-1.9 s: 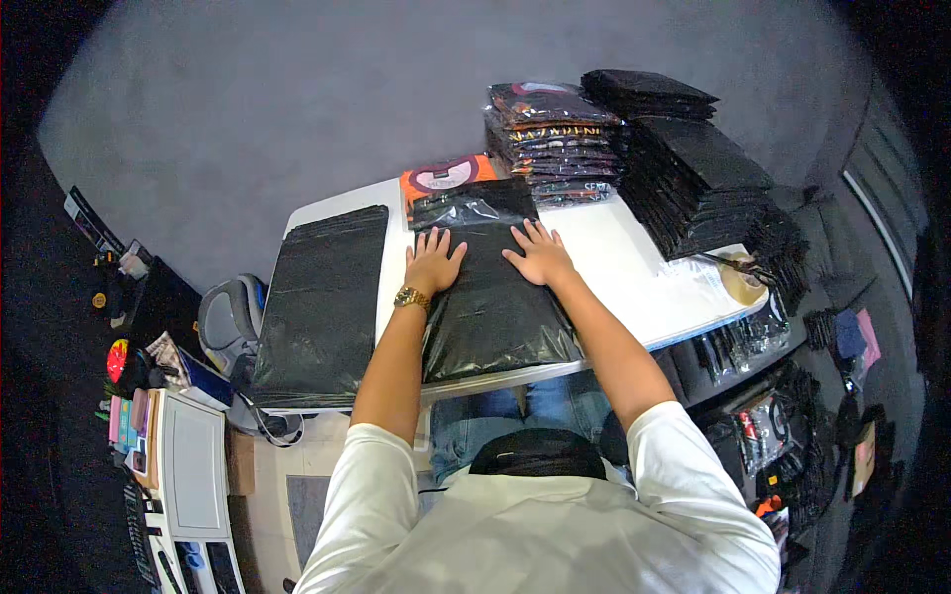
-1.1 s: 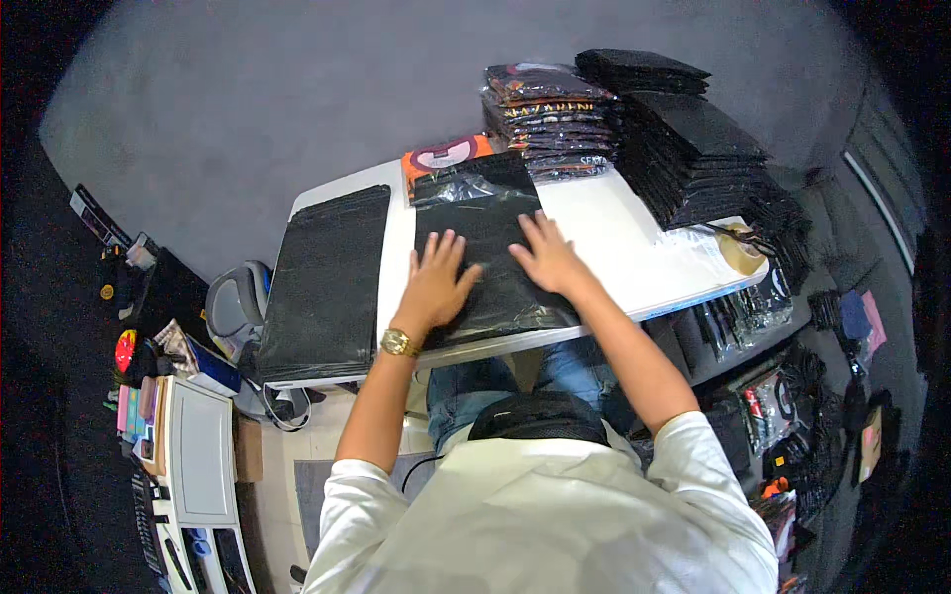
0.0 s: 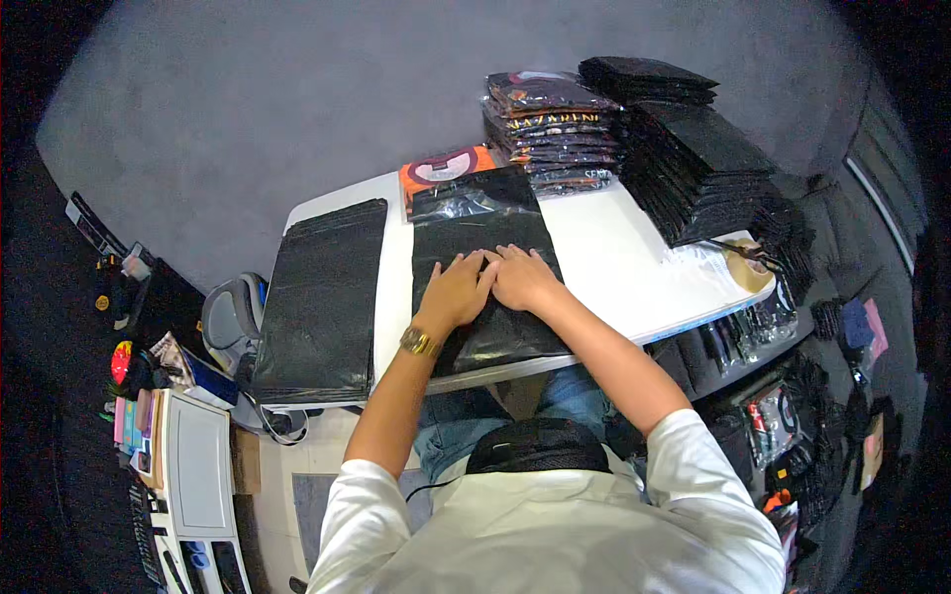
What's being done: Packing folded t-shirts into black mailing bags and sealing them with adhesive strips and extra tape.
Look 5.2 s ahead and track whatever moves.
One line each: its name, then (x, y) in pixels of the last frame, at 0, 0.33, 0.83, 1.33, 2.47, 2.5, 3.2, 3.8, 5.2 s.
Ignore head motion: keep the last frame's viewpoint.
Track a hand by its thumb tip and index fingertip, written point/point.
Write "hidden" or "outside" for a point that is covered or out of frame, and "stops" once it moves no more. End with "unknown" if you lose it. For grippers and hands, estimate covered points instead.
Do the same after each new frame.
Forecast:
black plastic mailing bag: (486, 273) (488, 276) (487, 280) (494, 279) (487, 279) (480, 283) (485, 288) (491, 295) (490, 297)
left hand: (494, 271)/(477, 251) (482, 240)/(458, 223) (487, 238)/(469, 221) (451, 243)/(444, 230) (414, 228)/(407, 224) (406, 226)/(398, 223) (420, 226)/(407, 214) (410, 235)/(426, 221) (410, 245)/(414, 237)
right hand: (489, 278)/(489, 248) (486, 249)/(503, 222) (476, 254)/(479, 225) (524, 237)/(532, 216) (526, 205)/(532, 179) (519, 198)/(528, 172) (534, 200)/(537, 195) (550, 219)/(547, 215) (549, 238)/(546, 225)

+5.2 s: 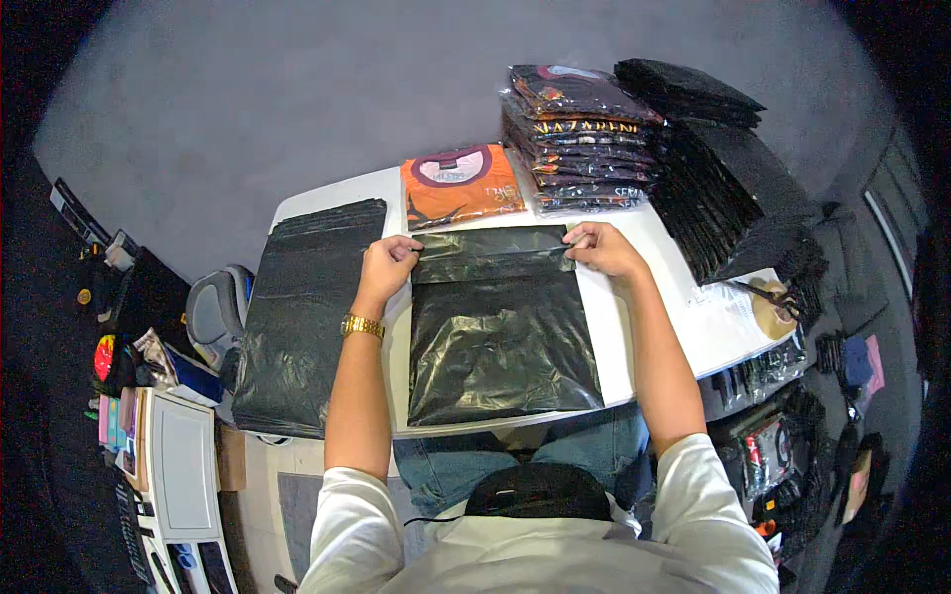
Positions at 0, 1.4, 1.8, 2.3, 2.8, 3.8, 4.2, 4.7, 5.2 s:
left hand: (412, 255)/(418, 246) (441, 360)/(412, 311) (469, 381)/(455, 333) (418, 228)/(405, 227) (415, 239)/(409, 229) (422, 237)/(417, 234) (422, 240)/(416, 232) (420, 235)/(416, 230) (432, 235)/(424, 230)
right hand: (570, 259)/(567, 244) (553, 344)/(568, 297) (543, 367)/(541, 335) (561, 225)/(571, 222) (563, 235)/(566, 223) (566, 257)/(565, 223) (568, 254)/(567, 219) (563, 233)/(572, 214) (564, 238)/(571, 217)

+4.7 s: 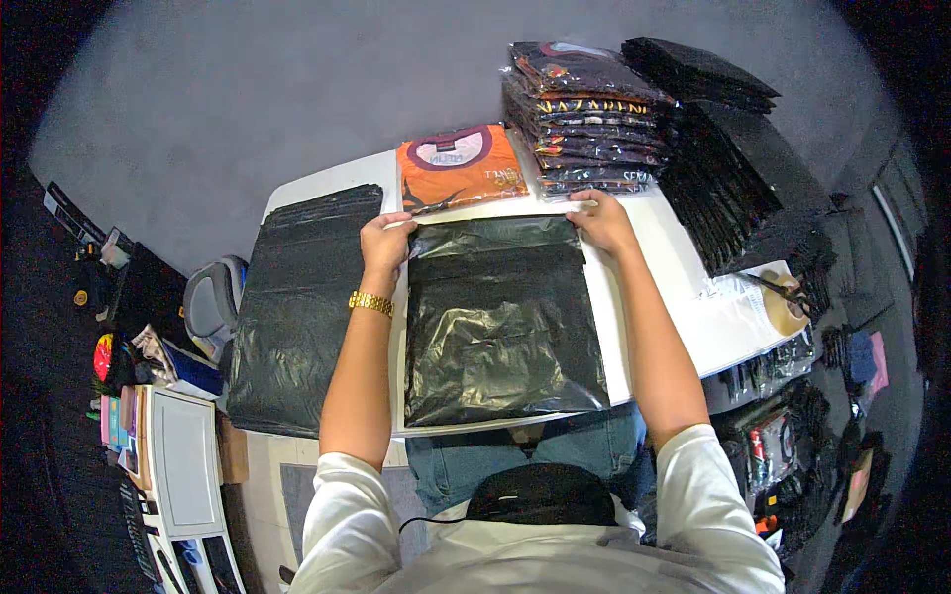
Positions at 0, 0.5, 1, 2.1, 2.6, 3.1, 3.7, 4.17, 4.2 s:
left hand: (413, 222)/(408, 217) (426, 222)/(417, 217) (420, 218)/(418, 215) (411, 244)/(407, 228) (410, 246)/(407, 229) (409, 245)/(407, 229) (409, 241)/(405, 225) (402, 233)/(397, 225) (402, 233)/(398, 225)
right hand: (563, 218)/(572, 197) (565, 223)/(572, 201) (564, 229)/(568, 206) (570, 242)/(569, 211) (571, 241)/(569, 211) (570, 239)/(570, 211) stops

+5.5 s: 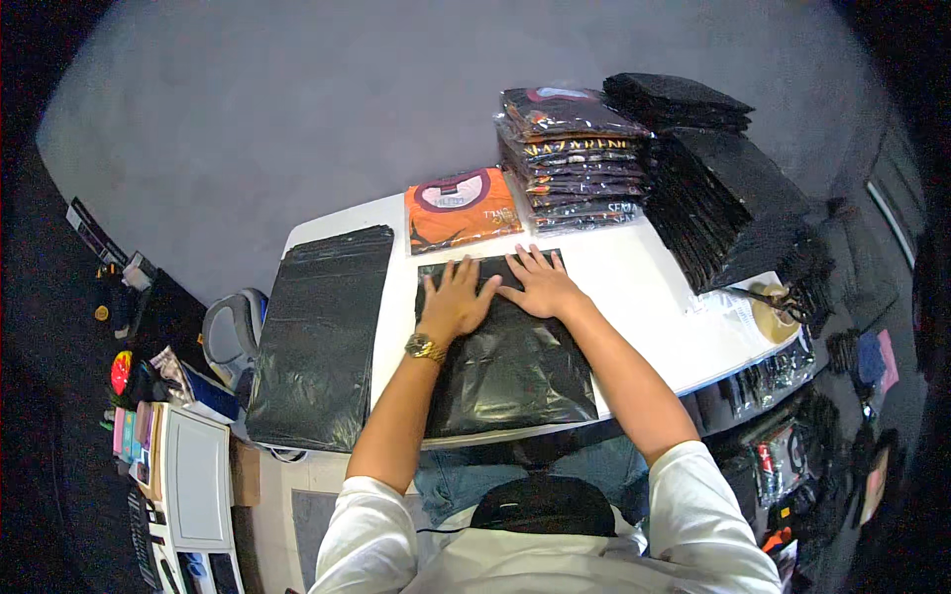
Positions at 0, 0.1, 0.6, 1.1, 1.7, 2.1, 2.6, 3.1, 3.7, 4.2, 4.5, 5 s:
small strip of clear tape: hidden hidden hidden hidden hidden hidden hidden hidden (685, 311) (688, 312) (668, 315) (505, 260)
left hand: (496, 281)/(469, 259) (477, 279)/(449, 259) (521, 285)/(498, 259) (481, 270)/(444, 253) (481, 278)/(458, 257) (486, 280)/(462, 260) (447, 306)/(432, 292) (529, 323)/(506, 337) (674, 323)/(673, 310) (678, 318)/(674, 311) (661, 303)/(653, 305) (504, 274)/(493, 258)
right hand: (503, 288)/(513, 254) (510, 286)/(523, 253) (505, 293)/(513, 257) (521, 274)/(543, 247) (520, 286)/(540, 250) (526, 280)/(543, 249) (539, 299)/(552, 268) (597, 379)/(601, 368) (693, 322)/(701, 305) (702, 314)/(703, 311) (681, 315)/(687, 314) (506, 283)/(500, 255)

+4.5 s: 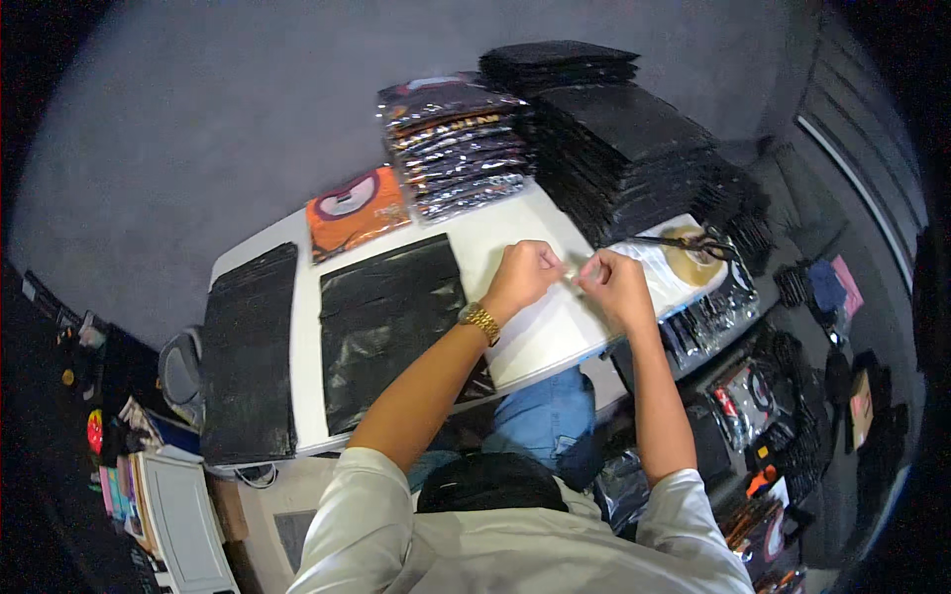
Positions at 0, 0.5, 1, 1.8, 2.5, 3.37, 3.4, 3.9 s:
black plastic mailing bag: (395, 330) (412, 328) (412, 327) (409, 333) (414, 332) (400, 316) stops
small strip of clear tape: (571, 276) (400, 252) hidden hidden hidden hidden hidden hidden
left hand: (560, 266)/(554, 269) (399, 266)/(391, 252) (371, 276)/(345, 262) (335, 280)/(330, 273) (410, 244)/(408, 232) (319, 249)/(322, 257) (316, 247)/(319, 255) (309, 240)/(313, 248)
right hand: (583, 273)/(591, 272) (404, 274)/(395, 249) (421, 265)/(429, 236) (448, 243)/(449, 232) (433, 243)/(440, 236) (428, 213)/(435, 209) (427, 210)/(433, 206) (437, 203)/(445, 200)

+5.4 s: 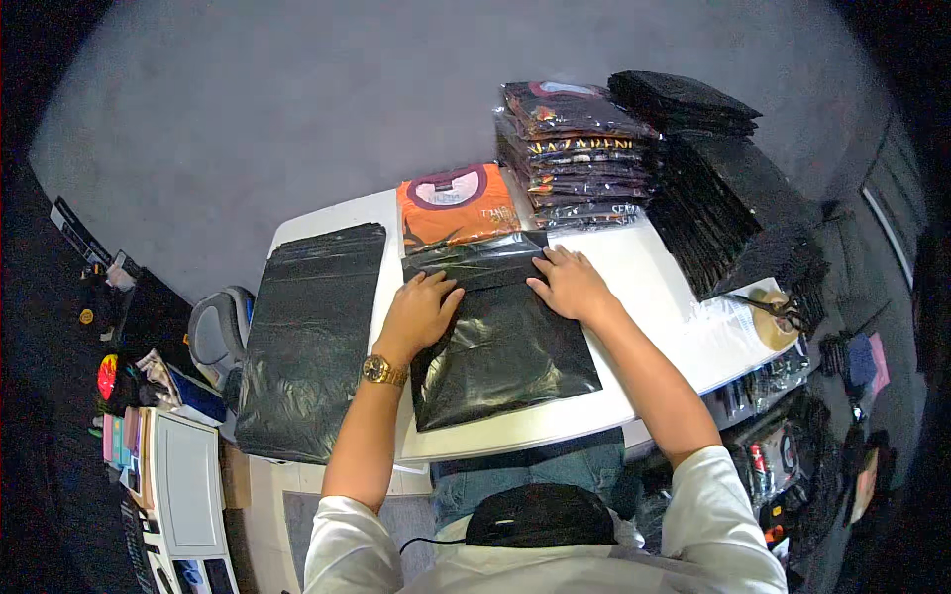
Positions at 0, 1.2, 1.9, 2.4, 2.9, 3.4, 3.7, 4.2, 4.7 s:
black plastic mailing bag: (496, 336) (490, 330) (507, 364) (508, 356) (507, 357) (512, 359) (511, 356) (509, 354) (509, 364)
left hand: (458, 294)/(452, 278) (402, 258)/(388, 248) (422, 353)/(406, 328) (417, 315)/(408, 302) (415, 310)/(408, 301) (508, 313)/(486, 283) (501, 302)/(480, 273) (484, 298)/(471, 265) (479, 277)/(476, 265)
right hand: (528, 282)/(535, 258) (545, 275)/(566, 247) (581, 348)/(586, 307) (573, 286)/(575, 270) (574, 285)/(577, 269) (505, 312)/(512, 280) (500, 302)/(509, 270) (523, 285)/(516, 257) (525, 274)/(519, 255)

